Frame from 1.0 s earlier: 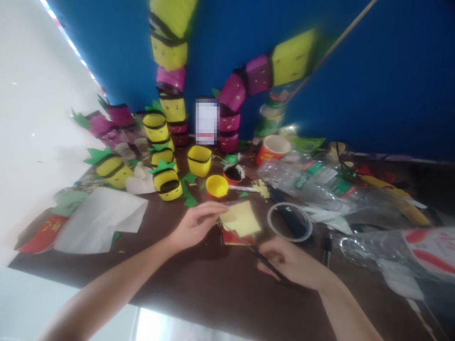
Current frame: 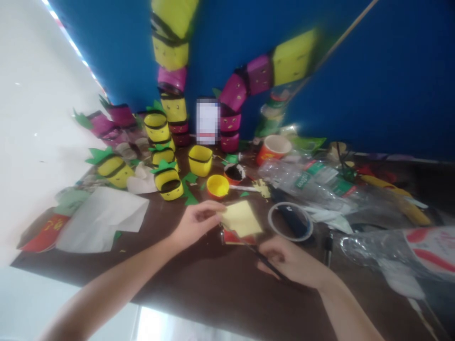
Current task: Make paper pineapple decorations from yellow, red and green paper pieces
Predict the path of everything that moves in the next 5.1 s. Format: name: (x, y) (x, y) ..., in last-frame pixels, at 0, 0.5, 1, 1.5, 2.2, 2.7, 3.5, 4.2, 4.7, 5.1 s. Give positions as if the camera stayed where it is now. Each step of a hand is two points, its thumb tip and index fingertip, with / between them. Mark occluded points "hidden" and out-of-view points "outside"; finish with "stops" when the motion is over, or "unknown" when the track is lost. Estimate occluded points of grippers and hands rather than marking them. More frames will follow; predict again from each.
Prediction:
pale yellow paper sheet: (242, 219) (231, 202) (228, 198) (234, 204) (237, 207) (237, 208) (235, 205) (226, 204) (224, 210) (224, 211)
black-handled scissors: (259, 255) (257, 246) (254, 248) (256, 243) (255, 244) (255, 246) (255, 244) (255, 239) stops
left hand: (222, 217)/(226, 212) (216, 211)/(216, 212) (215, 210)/(216, 208) (221, 217)/(220, 214) (222, 219)/(222, 215) (222, 218)/(222, 215) (221, 217)/(218, 214) (225, 224)/(222, 223) (230, 231)/(229, 227) (232, 233)/(231, 229)
right hand: (253, 264)/(270, 274) (255, 260)/(266, 268) (256, 264)/(262, 270) (255, 250)/(260, 268) (254, 252)/(260, 269) (255, 258)/(262, 268) (252, 252)/(261, 264) (252, 244)/(258, 260) (251, 244)/(255, 259) (249, 246)/(253, 258)

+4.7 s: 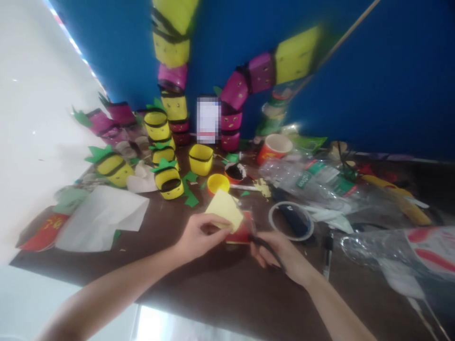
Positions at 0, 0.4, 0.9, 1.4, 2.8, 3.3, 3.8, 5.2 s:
pale yellow paper sheet: (225, 209) (225, 210) (225, 209) (223, 207) (237, 225) (238, 225) (233, 215) (285, 211)
black-handled scissors: (255, 238) (254, 238) (254, 238) (256, 239) (256, 211) stops
left hand: (231, 231)/(230, 227) (232, 232)/(232, 229) (230, 233)/(232, 230) (229, 229)/(229, 228) (238, 247)/(239, 247) (239, 249)/(239, 248) (235, 238)/(235, 236) (218, 233)/(224, 230)
right hand: (252, 244)/(256, 258) (250, 246)/(254, 258) (250, 242)/(255, 258) (253, 249)/(255, 258) (252, 237)/(252, 239) (253, 236)/(254, 240) (270, 223)/(272, 227) (250, 233)/(242, 231)

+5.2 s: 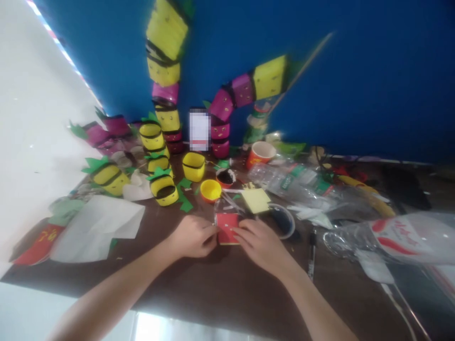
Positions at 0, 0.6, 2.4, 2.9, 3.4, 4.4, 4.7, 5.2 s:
white tape roll: (276, 221) (276, 221) (224, 206) (223, 205) (226, 207) (228, 216) (226, 217) (210, 218)
black and yellow utility knife: (279, 220) (279, 220) (297, 224) (328, 247) (318, 237) (294, 215) (295, 216) (283, 215)
left hand: (212, 235)/(217, 232) (208, 230)/(215, 231) (205, 212)/(209, 208) (206, 211)/(208, 209) (207, 215)/(209, 212) (218, 221)/(215, 218) (216, 217)/(215, 216) (216, 217)/(212, 215)
right hand: (241, 233)/(234, 232) (317, 220)/(304, 212) (292, 224)/(292, 216) (326, 253)/(340, 256) unknown

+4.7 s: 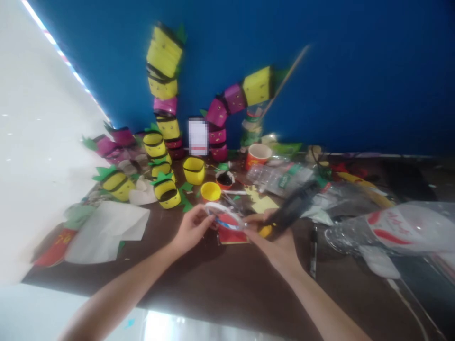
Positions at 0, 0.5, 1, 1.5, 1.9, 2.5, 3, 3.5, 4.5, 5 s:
white tape roll: (226, 217) (211, 218) (210, 220) (211, 219) (225, 223) (230, 230) (231, 231) (230, 220) (233, 235) (231, 233)
black and yellow utility knife: (288, 211) (277, 211) (277, 211) (279, 212) (280, 213) (270, 213) (269, 213) (275, 211) (295, 218) (277, 216)
left hand: (215, 217)/(214, 216) (215, 216)/(212, 215) (216, 216)/(212, 216) (217, 217)/(212, 216) (221, 224)/(218, 224) (224, 230)/(224, 228) (224, 231)/(223, 229) (215, 225)/(215, 226) (227, 262)/(232, 243) (229, 255)/(232, 243)
right hand: (245, 228)/(265, 221) (240, 232)/(257, 224) (241, 231)/(255, 224) (242, 232)/(257, 225) (245, 237)/(259, 226) (250, 239)/(259, 230) (251, 240)/(258, 230) (252, 231)/(260, 219) (247, 232)/(266, 227) (243, 241)/(257, 225)

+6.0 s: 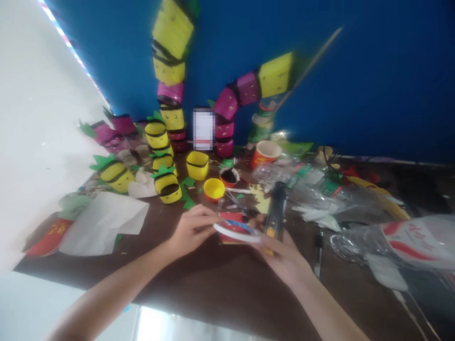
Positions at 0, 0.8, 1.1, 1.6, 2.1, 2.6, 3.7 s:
white tape roll: (237, 231) (239, 229) (238, 233) (238, 234) (214, 213) (200, 195) (201, 195)
black and yellow utility knife: (274, 219) (273, 218) (275, 218) (272, 217) (277, 210) (247, 228) (248, 229)
left hand: (217, 227)/(225, 220) (219, 228)/(224, 219) (223, 238)/(226, 229) (222, 240)/(230, 230) (213, 233)/(212, 227) (201, 210)/(205, 209) (203, 212)/(207, 209)
right hand: (261, 236)/(263, 219) (263, 234)/(262, 222) (261, 235)/(261, 220) (261, 231)/(261, 221) (266, 230)/(265, 218) (253, 239)/(249, 225) (252, 239)/(248, 227)

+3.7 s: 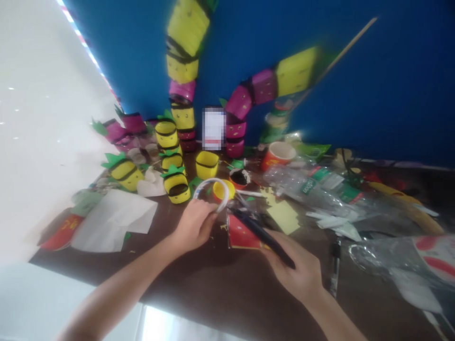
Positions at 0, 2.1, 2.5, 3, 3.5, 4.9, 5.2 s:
white tape roll: (211, 197) (216, 201) (232, 222) (236, 228) stops
black and yellow utility knife: (262, 235) (286, 210) (292, 216) stops
left hand: (214, 215)/(218, 212) (212, 217)/(218, 214) (232, 240)/(239, 237) (238, 249)/(248, 244) (239, 249)/(248, 244) (238, 248)/(249, 242) (236, 246)/(243, 241)
right hand: (266, 246)/(261, 233) (290, 225)/(292, 209) (271, 239)/(265, 238) (263, 247)/(252, 246) (261, 247)/(251, 246) (262, 246)/(257, 246) (262, 245)/(259, 245)

